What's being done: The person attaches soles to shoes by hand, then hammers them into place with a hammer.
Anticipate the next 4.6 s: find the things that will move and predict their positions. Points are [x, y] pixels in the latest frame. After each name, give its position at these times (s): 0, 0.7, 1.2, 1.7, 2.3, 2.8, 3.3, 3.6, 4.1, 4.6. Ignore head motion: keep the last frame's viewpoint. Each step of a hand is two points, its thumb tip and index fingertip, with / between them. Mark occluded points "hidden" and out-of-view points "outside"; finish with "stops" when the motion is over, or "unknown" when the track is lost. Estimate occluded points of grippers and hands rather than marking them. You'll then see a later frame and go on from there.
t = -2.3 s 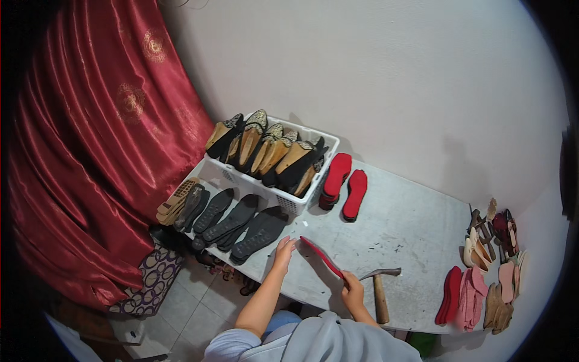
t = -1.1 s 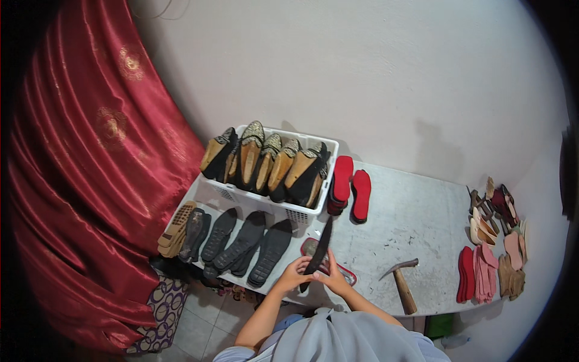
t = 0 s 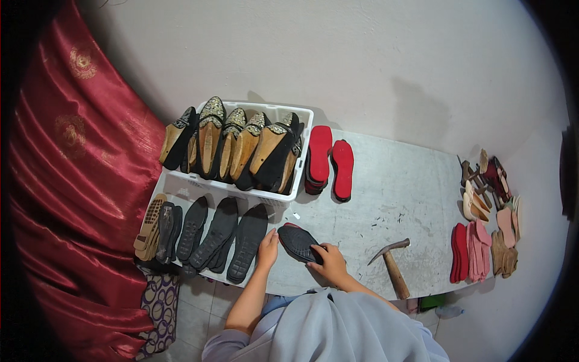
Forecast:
black rubber sole with red logo: [307, 248] [309, 250] [313, 254] [311, 255] [308, 252] [309, 251] [320, 249] [335, 252] [340, 250] [341, 252]
hammer with wooden handle: [393, 266] [393, 266] [393, 266] [393, 266] [393, 266] [393, 266] [393, 266] [393, 266] [389, 261] [410, 268]
left hand: [275, 235]/[275, 231] [284, 239]/[276, 222] [289, 256]/[300, 227] [288, 259]/[300, 228] [283, 258]/[293, 224] [282, 255]/[293, 225] [293, 256]/[298, 224] [311, 267]/[315, 235] [341, 266]/[347, 242] [339, 266]/[345, 246]
right hand: [311, 266]/[314, 246] [330, 277]/[334, 254] [329, 279]/[337, 260] [329, 280]/[335, 261] [327, 277]/[333, 257] [329, 275]/[328, 257] [338, 269]/[344, 244] [368, 271]/[380, 247] [383, 268]/[392, 262] [406, 265]/[403, 268]

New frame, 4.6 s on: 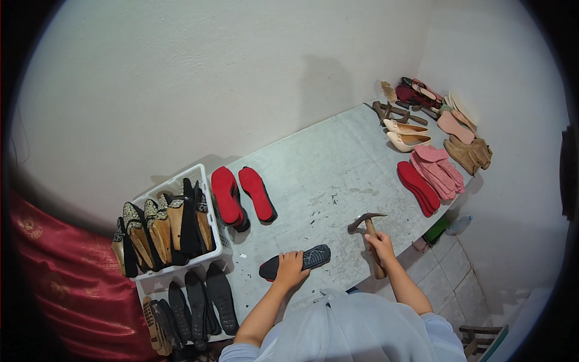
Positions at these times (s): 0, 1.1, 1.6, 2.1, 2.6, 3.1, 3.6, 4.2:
black rubber sole with red logo: [303, 260] [311, 257] [312, 256] [319, 254] [317, 256] [315, 257] [315, 256] [319, 255]
hammer with wooden handle: [372, 237] [365, 251] [357, 251] [354, 250] [346, 251] [340, 253] [346, 251] [355, 248]
left hand: [309, 272]/[302, 253] [330, 259]/[328, 244] [329, 257]/[326, 242] [321, 261]/[313, 240] [322, 264]/[312, 243] [322, 264]/[308, 242] [322, 265]/[320, 247] [322, 264]/[320, 249]
right hand: [367, 236]/[368, 239] [359, 256]/[367, 257] [351, 256]/[361, 256] [349, 256]/[361, 255] [343, 259]/[353, 257] [337, 261]/[347, 259] [344, 259]/[355, 255] [353, 256]/[364, 255]

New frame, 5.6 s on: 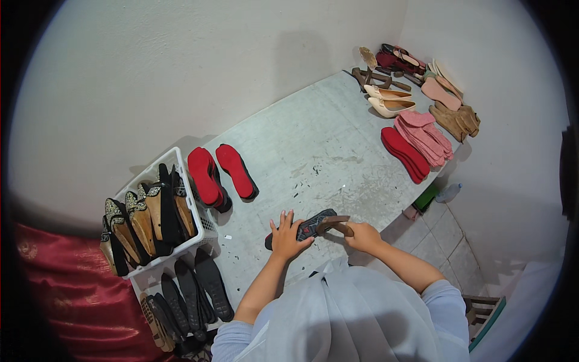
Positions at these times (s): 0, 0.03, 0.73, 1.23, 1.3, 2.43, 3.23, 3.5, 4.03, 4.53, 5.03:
hammer with wooden handle: [341, 228] [341, 228] [336, 232] [329, 229] [329, 229] [349, 219] [355, 210] [346, 214] [332, 218] [330, 225] [323, 236]
left hand: [313, 240]/[303, 222] [312, 240]/[302, 222] [308, 244]/[297, 225] [309, 244]/[297, 225] [308, 244]/[297, 226] [308, 245]/[297, 227] [308, 244]/[297, 225] [308, 245]/[297, 226] [308, 243]/[298, 224] [293, 254]/[275, 228] [293, 251]/[276, 225]
right hand: [347, 239]/[349, 233] [346, 238]/[348, 232] [341, 239]/[340, 232] [334, 238]/[335, 232] [335, 239]/[335, 232] [354, 230]/[355, 225] [361, 220]/[359, 213] [354, 223]/[351, 215] [339, 230]/[337, 222] [333, 237]/[331, 222] [325, 248]/[332, 245]

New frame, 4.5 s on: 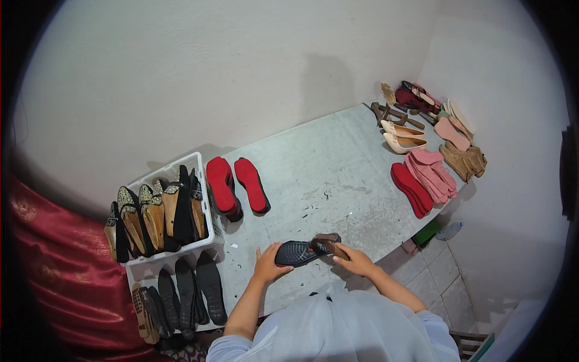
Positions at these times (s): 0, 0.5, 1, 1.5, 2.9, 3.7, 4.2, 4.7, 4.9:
hammer with wooden handle: [333, 248] [325, 258] [326, 259] [325, 265] [307, 253] [320, 267] [319, 263] [308, 254] [306, 252]
left hand: [294, 271]/[280, 245] [294, 269]/[281, 242] [304, 266]/[294, 241] [303, 266]/[294, 241] unknown
right hand: [335, 259]/[334, 245] [325, 269]/[332, 267] [325, 272]/[333, 271] [324, 277]/[332, 276] [305, 264]/[316, 263] [317, 278]/[327, 276] [316, 273]/[326, 270] [307, 265]/[317, 263] [306, 263]/[316, 261]

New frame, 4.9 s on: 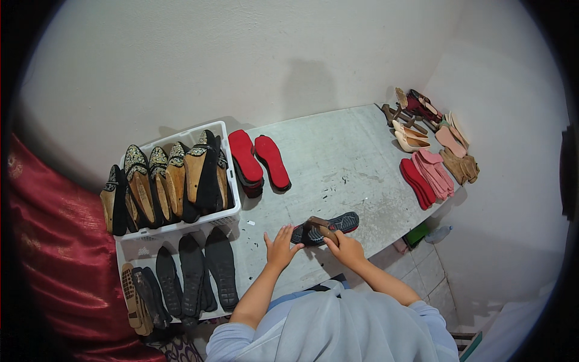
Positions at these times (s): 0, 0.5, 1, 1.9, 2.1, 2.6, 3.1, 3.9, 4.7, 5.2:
hammer with wooden handle: [327, 232] [326, 237] [326, 243] [312, 238] [318, 234] [323, 232] [332, 236] [362, 226] [327, 227] [361, 225]
left hand: [304, 247]/[293, 228] [304, 247]/[292, 229] [304, 246]/[291, 227] [305, 247]/[284, 223] [304, 247]/[286, 224] [303, 248]/[294, 230] [306, 247]/[296, 225] [312, 246]/[296, 220] [310, 248]/[296, 221] [311, 247]/[311, 228]
right hand: [326, 242]/[335, 242] [328, 249]/[338, 247] [329, 254]/[337, 249] [313, 247]/[324, 245] [317, 244]/[327, 243] [324, 244]/[332, 241] [330, 245]/[339, 245] [370, 230]/[370, 226] [339, 232]/[339, 227] [371, 230]/[371, 226]

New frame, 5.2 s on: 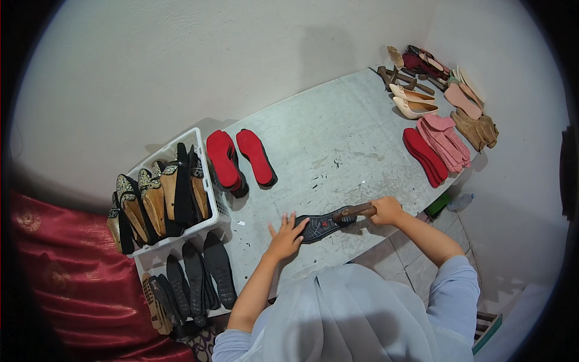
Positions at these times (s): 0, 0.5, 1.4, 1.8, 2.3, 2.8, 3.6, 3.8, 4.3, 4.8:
hammer with wooden handle: [360, 211] [338, 219] [346, 216] [362, 207] [321, 216] [353, 202] [365, 207] [347, 214] [322, 226] [368, 214]
left hand: [306, 240]/[305, 219] [311, 243]/[307, 217] [311, 244]/[305, 216] [316, 242]/[303, 213] [316, 240]/[290, 210] [315, 240]/[308, 220] [316, 241]/[312, 222] [316, 240]/[312, 221] [315, 242]/[298, 212] [315, 241]/[310, 221]
right hand: [371, 216]/[371, 211] [351, 219]/[350, 213] [358, 220]/[358, 213] [373, 212]/[373, 207] [336, 220]/[336, 214] [366, 212]/[365, 208] [378, 214]/[378, 210] [360, 217]/[360, 213] [333, 229]/[333, 224] [381, 220]/[380, 214]

